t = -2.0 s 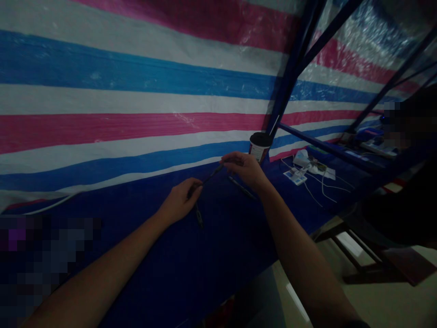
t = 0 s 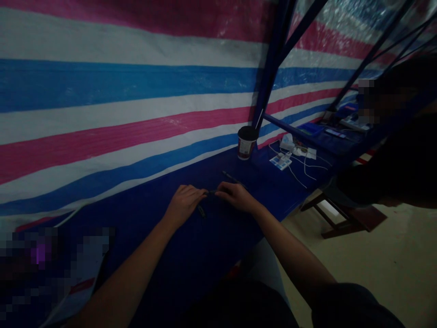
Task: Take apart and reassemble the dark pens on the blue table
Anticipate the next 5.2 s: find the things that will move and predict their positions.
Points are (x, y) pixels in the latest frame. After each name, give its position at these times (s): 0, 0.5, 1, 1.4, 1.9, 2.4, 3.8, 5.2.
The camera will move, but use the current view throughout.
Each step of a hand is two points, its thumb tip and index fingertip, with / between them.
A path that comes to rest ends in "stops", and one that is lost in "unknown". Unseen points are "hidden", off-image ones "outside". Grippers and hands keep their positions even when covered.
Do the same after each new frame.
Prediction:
dark pen: (211, 192) (207, 191) (202, 198) (204, 202) (206, 204) (205, 204) (198, 215) (198, 215)
dark pen: (231, 178) (231, 178) (231, 178) (231, 178) (235, 179) (229, 178) (206, 181) (202, 184)
left hand: (206, 196)/(209, 194) (199, 186)/(195, 181) (200, 178)/(195, 177) (205, 181)/(199, 176) (202, 180)/(196, 174) (202, 183)/(195, 176) (198, 184)/(194, 180) (202, 188)/(200, 189)
right hand: (215, 194)/(219, 196) (217, 189)/(221, 201) (205, 208)/(213, 215) (204, 206)/(212, 213) (243, 176)/(243, 176) (238, 183)/(236, 182) (214, 189)/(218, 190) (204, 181)/(208, 185)

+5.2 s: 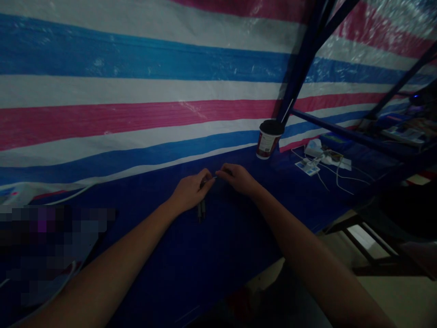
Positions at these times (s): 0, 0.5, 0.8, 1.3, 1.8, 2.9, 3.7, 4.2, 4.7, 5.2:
dark pen: (213, 178) (213, 177) (214, 176) (216, 172) (222, 167) (218, 176) (218, 178) (210, 183) (211, 189) (213, 193)
left hand: (213, 180)/(210, 182) (211, 178)/(210, 183) (212, 178)/(211, 182) (212, 178)/(212, 180) (212, 178)/(212, 180) (213, 178)/(214, 178) (215, 180)/(213, 174) (207, 162)/(201, 152) (215, 171)/(208, 161) (213, 170)/(206, 161)
right hand: (215, 173)/(220, 178) (219, 176)/(219, 170) (221, 175)/(221, 166) (224, 166)/(226, 168) (236, 154)/(236, 151) (223, 164)/(229, 176) (224, 170)/(230, 184) (207, 187)/(214, 196) (208, 191)/(217, 198) (215, 176)/(212, 160)

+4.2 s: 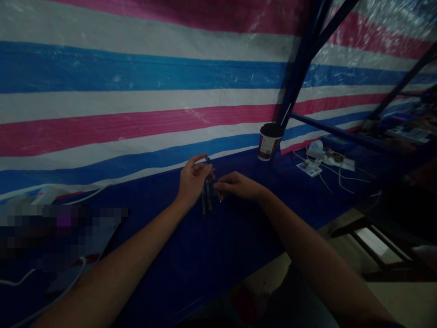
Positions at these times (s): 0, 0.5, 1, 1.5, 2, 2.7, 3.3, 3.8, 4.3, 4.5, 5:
dark pen: (209, 200) (209, 200) (209, 200) (209, 200) (209, 200) (209, 200) (208, 173) (213, 168) (214, 162) (220, 169) (221, 185)
dark pen: (214, 181) (215, 189) (216, 192) (217, 197) (215, 200) (225, 180) hidden hidden (234, 194) stops
left hand: (211, 163)/(205, 153) (218, 170)/(212, 162) (217, 170)/(211, 162) (217, 174)/(211, 166) (217, 174)/(209, 168) (214, 177)/(206, 179) (206, 158)/(205, 170) (205, 153)/(210, 157) (208, 158)/(208, 152) (218, 174)/(215, 155) (219, 183)/(214, 188)
right hand: (211, 185)/(218, 194) (212, 189)/(221, 196) (218, 175)/(216, 161) (233, 167)/(211, 159) (233, 171)/(212, 163) (226, 186)/(219, 170) (208, 186)/(219, 193) (217, 173)/(226, 193) (221, 167)/(234, 182) (224, 169)/(238, 183) (222, 191)/(233, 199)

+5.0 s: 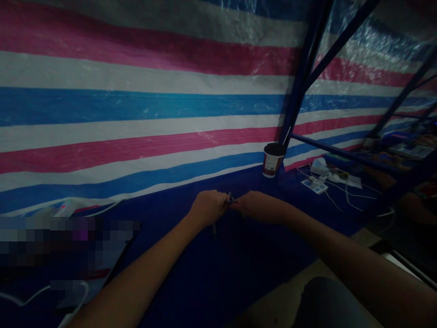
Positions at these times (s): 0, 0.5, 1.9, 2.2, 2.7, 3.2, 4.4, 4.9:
dark pen: (230, 200) (229, 194) (238, 185) (239, 185) (234, 190) (233, 193) (235, 194) (229, 200)
left hand: (227, 199)/(222, 204) (225, 197)/(222, 197) (227, 196)/(228, 195) (227, 197)/(229, 195) (228, 196)/(230, 194) (228, 195)/(229, 194) (225, 192)/(229, 190) (221, 191)/(223, 184)
right hand: (231, 207)/(241, 215) (233, 192)/(236, 187) (250, 174)/(250, 173) (250, 175)/(250, 173) (239, 188)/(241, 187) (238, 189)/(243, 196) (236, 193)/(246, 209) (225, 203)/(218, 177)

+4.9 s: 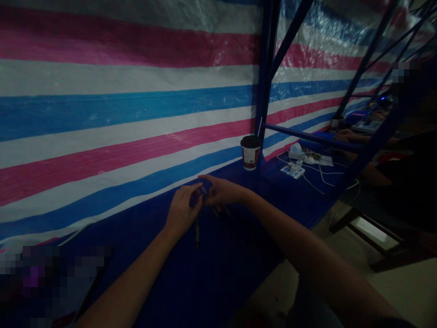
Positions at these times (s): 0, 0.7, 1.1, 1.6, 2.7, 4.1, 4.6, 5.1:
dark pen: (197, 231) (197, 231) (198, 221) (194, 214) (199, 190) (204, 200) (207, 198) (207, 196)
dark pen: (210, 202) (218, 201) (219, 203) (220, 204) (216, 205) stops
left hand: (200, 195)/(202, 188) (203, 201)/(193, 200) (201, 199)/(200, 195) (197, 192)/(198, 191) (196, 190)/(196, 186) (206, 200)/(203, 202) stops
right hand: (206, 206)/(197, 181) (214, 201)/(207, 180) (213, 200)/(205, 181) (212, 202)/(205, 185) (212, 192)/(217, 200) (212, 192)/(220, 202) (214, 189)/(220, 195) (215, 189)/(216, 184)

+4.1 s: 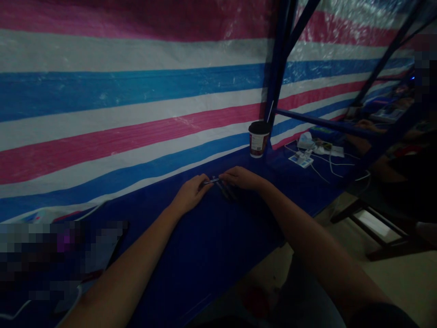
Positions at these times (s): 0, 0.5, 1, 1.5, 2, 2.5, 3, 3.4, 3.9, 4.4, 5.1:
dark pen: (212, 181) (214, 179) (213, 178) (218, 173) (219, 171) (212, 178) (212, 179) (213, 179) (215, 179) (211, 178) (207, 184)
left hand: (213, 184)/(210, 185) (210, 180)/(209, 188) (211, 180)/(209, 187) (212, 182)/(212, 186) (213, 184)/(214, 185) (213, 183)/(212, 181) (214, 183)/(212, 182) (212, 182)/(213, 182) (211, 182)/(213, 181) (211, 180)/(209, 177) (207, 171)/(199, 168)
right hand: (219, 177)/(226, 186) (221, 174)/(226, 180) (222, 173)/(223, 168) (225, 163)/(227, 157) (229, 156)/(232, 151) (220, 167)/(225, 168) (220, 170)/(228, 177) (222, 175)/(228, 179) (222, 176)/(227, 185) (218, 175)/(227, 187) (208, 186)/(221, 195)

